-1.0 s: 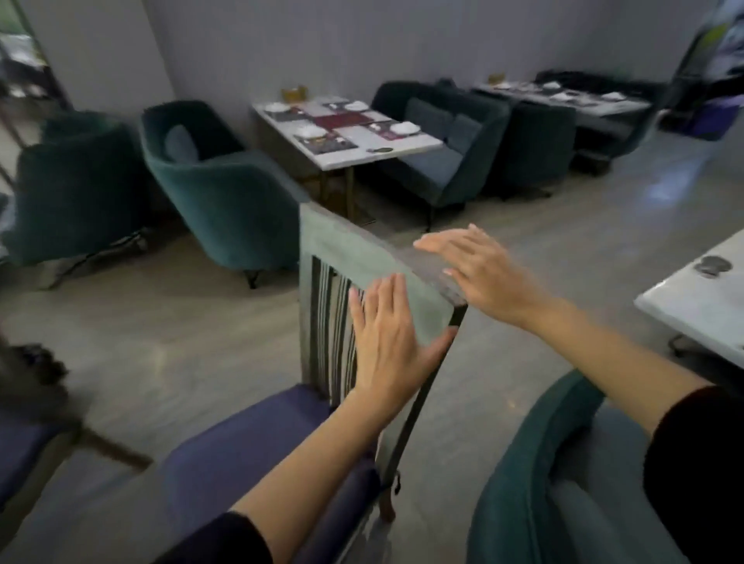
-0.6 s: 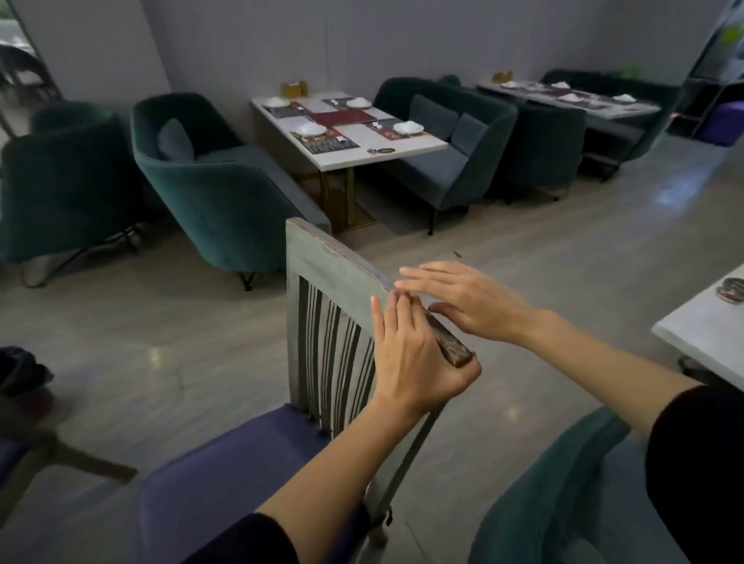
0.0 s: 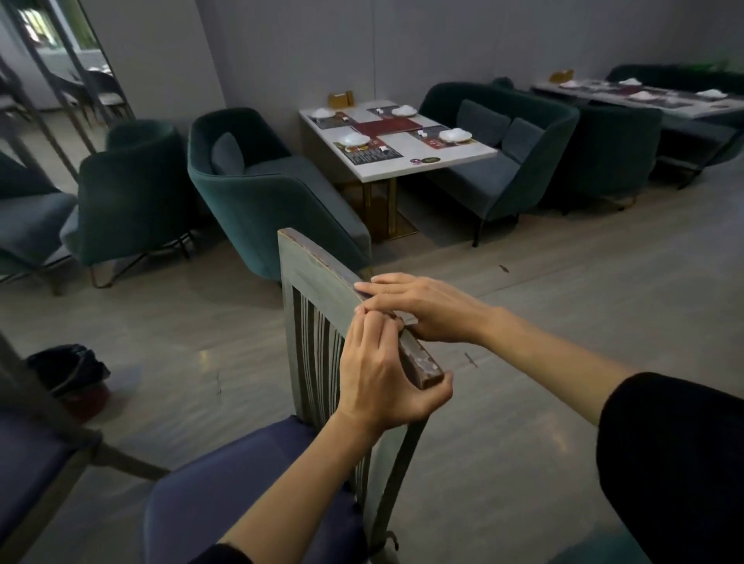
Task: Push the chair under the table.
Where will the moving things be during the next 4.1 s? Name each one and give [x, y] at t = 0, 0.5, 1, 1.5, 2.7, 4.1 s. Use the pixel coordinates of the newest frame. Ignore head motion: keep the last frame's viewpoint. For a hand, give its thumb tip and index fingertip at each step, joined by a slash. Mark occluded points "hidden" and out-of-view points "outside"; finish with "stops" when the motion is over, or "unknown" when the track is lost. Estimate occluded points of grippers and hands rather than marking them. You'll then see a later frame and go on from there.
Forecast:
gray wooden chair with purple seat cushion: [320, 419] [294, 383] [332, 328] [389, 338] [351, 306] [172, 436]
left hand: [449, 362]/[405, 331] [416, 352]/[376, 330] [397, 328]/[369, 320] [380, 323]/[363, 308] [331, 323]/[304, 322] [59, 525]/outside
right hand: [390, 327]/[357, 306] [353, 318]/[334, 304] [350, 325]/[330, 297] [363, 322]/[329, 301] [300, 286]/[280, 267] [63, 421]/outside

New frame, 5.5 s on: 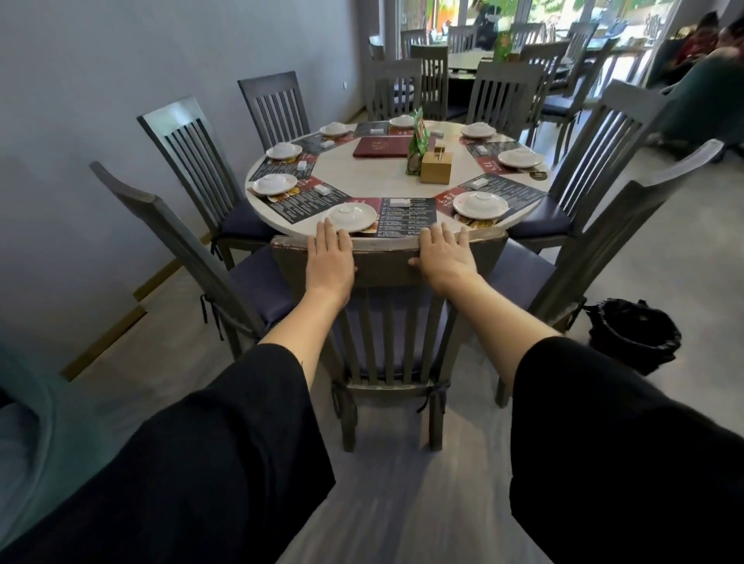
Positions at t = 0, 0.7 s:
gray wooden chair with purple seat cushion: [392, 331] [417, 334]

